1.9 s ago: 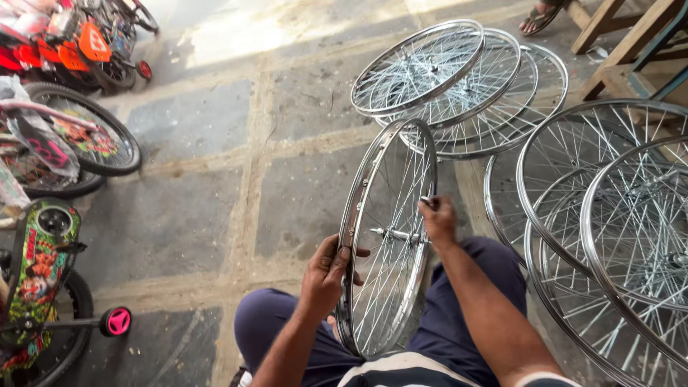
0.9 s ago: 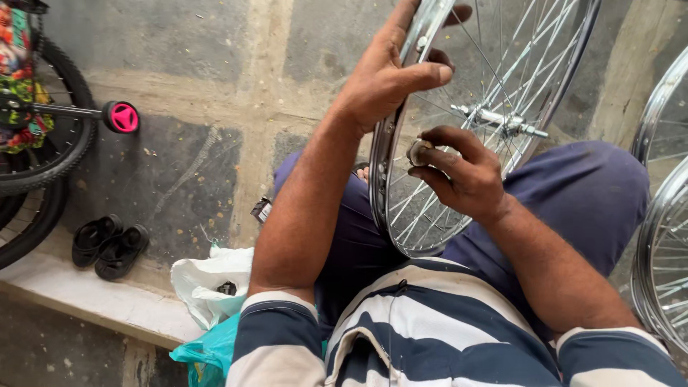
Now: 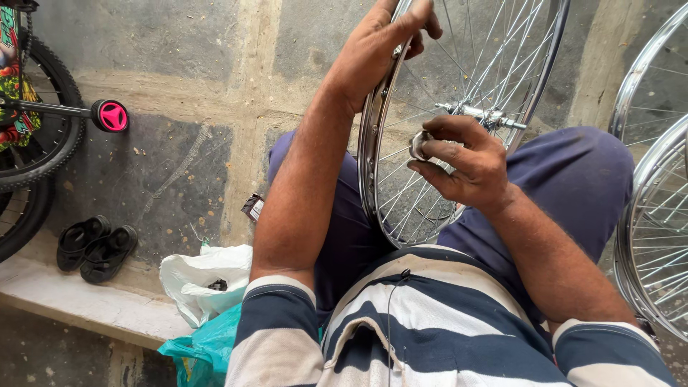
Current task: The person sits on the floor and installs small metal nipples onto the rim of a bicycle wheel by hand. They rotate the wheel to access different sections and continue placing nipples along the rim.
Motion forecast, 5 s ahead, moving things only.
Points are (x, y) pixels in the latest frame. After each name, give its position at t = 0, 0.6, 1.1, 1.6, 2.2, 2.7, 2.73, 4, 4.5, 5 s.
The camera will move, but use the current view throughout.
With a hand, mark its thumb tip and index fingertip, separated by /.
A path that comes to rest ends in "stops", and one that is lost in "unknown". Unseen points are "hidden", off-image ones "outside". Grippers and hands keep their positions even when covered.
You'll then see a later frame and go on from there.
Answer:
chrome spoked bicycle wheel: (471, 111) (471, 108) (466, 108) (481, 108) (470, 110) (470, 115) (469, 115) (493, 96) (490, 105) (497, 108)
small round metal spoke wrench: (421, 145) (402, 158) (401, 159) (399, 160) (394, 160) (430, 174) (422, 175) hidden hidden hidden
left hand: (423, 13)/outside outside (384, 3)/(423, 27) outside/(435, 17) outside/(437, 16) (435, 4)/outside (440, 3)/outside outside (565, 32)/outside (578, 41)/outside
right hand: (413, 165)/(421, 146) (409, 166)/(402, 159) (391, 186)/(400, 164) (396, 177)/(395, 151) (397, 176)/(400, 135) (414, 191)/(411, 170) (412, 189)/(410, 165) (445, 194)/(453, 179) (490, 154)/(485, 147) (471, 169)/(478, 139)

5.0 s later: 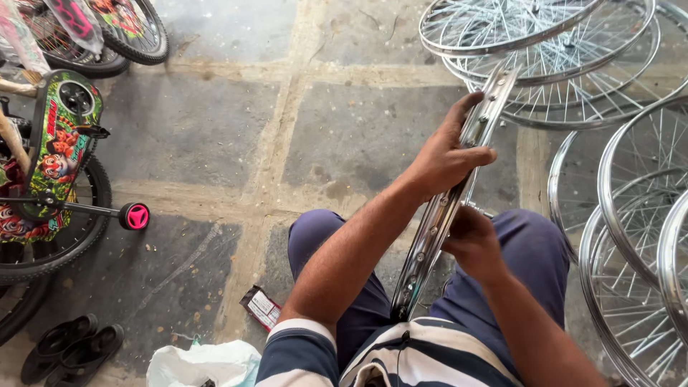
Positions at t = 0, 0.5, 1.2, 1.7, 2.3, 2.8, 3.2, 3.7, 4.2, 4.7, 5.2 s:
chrome spoked bicycle wheel: (451, 191) (450, 192) (448, 195) (457, 180) (453, 190) (443, 192) (443, 191) (442, 186) (446, 178) (456, 179) (457, 185)
left hand: (493, 151)/(480, 87) (493, 145)/(477, 83) (494, 144)/(476, 79) (475, 125)/(474, 108) (514, 127)/(495, 95) (511, 126)/(477, 78) (504, 129)/(474, 81) (491, 131)/(464, 82) (502, 118)/(459, 70) (508, 129)/(479, 65) (516, 133)/(491, 78)
right hand: (439, 241)/(442, 218) (445, 249)/(441, 213) (448, 241)/(444, 213) (463, 225)/(466, 212) (449, 225)/(446, 200) (436, 231)/(442, 204) (440, 230)/(442, 203) (428, 236)/(434, 222) (451, 197)/(444, 192) (452, 236)/(451, 216) (451, 236)/(448, 203)

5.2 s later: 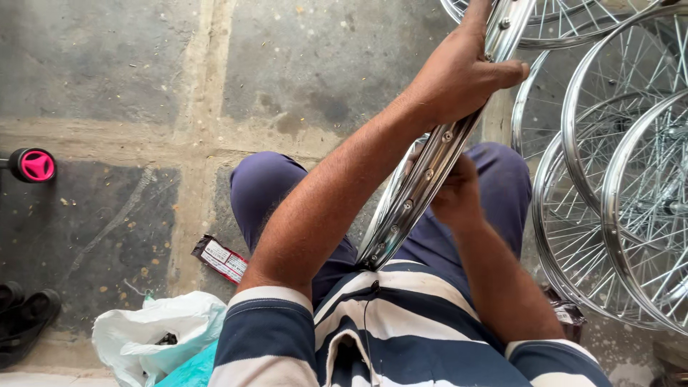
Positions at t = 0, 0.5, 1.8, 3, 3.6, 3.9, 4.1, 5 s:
left hand: (519, 68)/outside (522, 66)/outside (472, 71)/(459, 38) (525, 53)/outside (527, 49)/outside (523, 49)/outside (527, 53)/outside (460, 85)/(459, 30)
right hand: (436, 190)/(434, 153) (428, 193)/(427, 168) (436, 155)/(434, 138) (445, 187)/(441, 157) (444, 178)/(440, 145) (438, 177)/(439, 151) (443, 183)/(445, 153) (438, 172)/(442, 147)

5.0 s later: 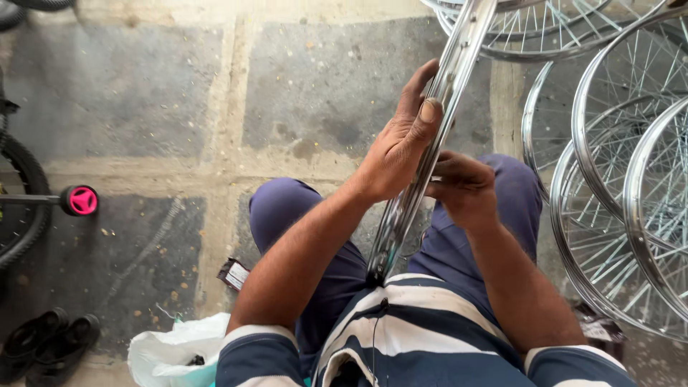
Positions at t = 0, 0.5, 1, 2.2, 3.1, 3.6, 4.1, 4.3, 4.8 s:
chrome spoked bicycle wheel: (434, 145) (435, 145) (428, 144) (426, 145) (384, 167) (400, 169) (396, 154) stops
left hand: (427, 106)/(429, 58) (496, 73)/(465, 4) (492, 73)/(464, 9) (489, 74)/(459, 10) (382, 84)/(360, 49) (380, 97)/(368, 47) (414, 79)/(392, 34) (418, 76)/(397, 30) (424, 75)/(406, 35)
right hand: (432, 183)/(434, 160) (426, 198)/(423, 167) (440, 181)/(428, 168) (433, 196)/(430, 173) (384, 176)/(377, 174) (372, 214)/(362, 201) (390, 207)/(389, 177) (391, 207)/(387, 187) (393, 202)/(390, 172)

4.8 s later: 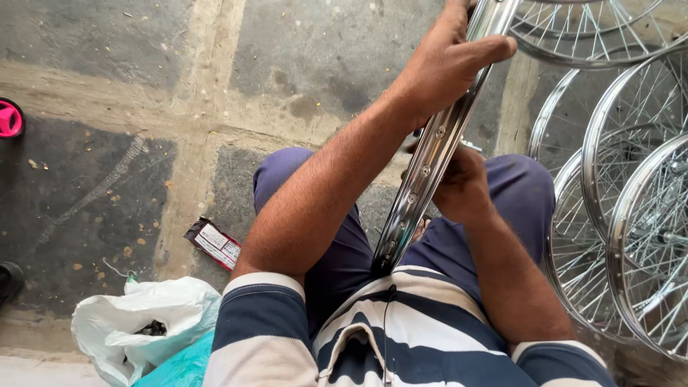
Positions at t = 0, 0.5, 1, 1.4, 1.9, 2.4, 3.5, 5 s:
small round metal spoke wrench: hidden hidden hidden hidden hidden (432, 201) (433, 181) hidden
left hand: (507, 43)/outside (513, 44)/outside (516, 52)/outside (519, 53)/(503, 9) (524, 56)/(512, 20) (505, 7)/outside (484, 39)/outside (500, 27)/(503, 29)
right hand: (430, 179)/(435, 145) (443, 185)/(444, 160) (446, 188)/(446, 158) (445, 199)/(444, 160) (451, 193)/(452, 165) (428, 205)/(432, 186) (420, 192)/(425, 148) (432, 193)/(429, 168)

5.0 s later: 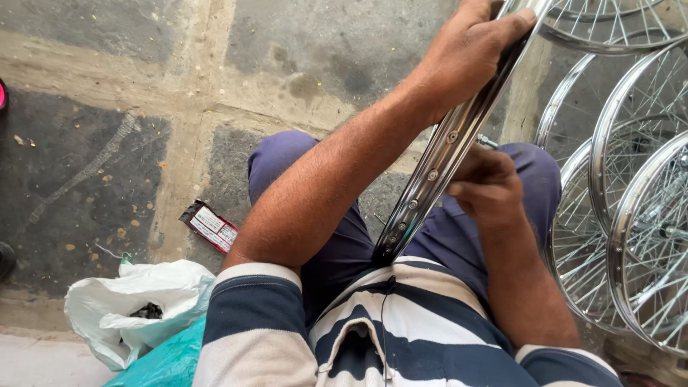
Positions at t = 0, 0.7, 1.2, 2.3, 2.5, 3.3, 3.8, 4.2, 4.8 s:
chrome spoked bicycle wheel: (458, 127) (454, 128) (459, 118) (473, 110) (476, 111) (484, 115) (461, 116) (446, 113) (444, 121)
small round metal spoke wrench: hidden hidden (442, 178) (445, 138) (449, 138) (447, 146) (430, 145) hidden hidden
left hand: (526, 11)/(527, 14) (516, 16)/(521, 23) outside outside/(491, 30) unknown
right hand: (443, 188)/(441, 162) (449, 192)/(450, 148) (429, 188)/(427, 170) (421, 150)/(432, 124) (440, 158)/(438, 131) (431, 161)/(440, 137) (417, 164)/(422, 134) (435, 172)/(442, 121) (438, 171)/(440, 137)

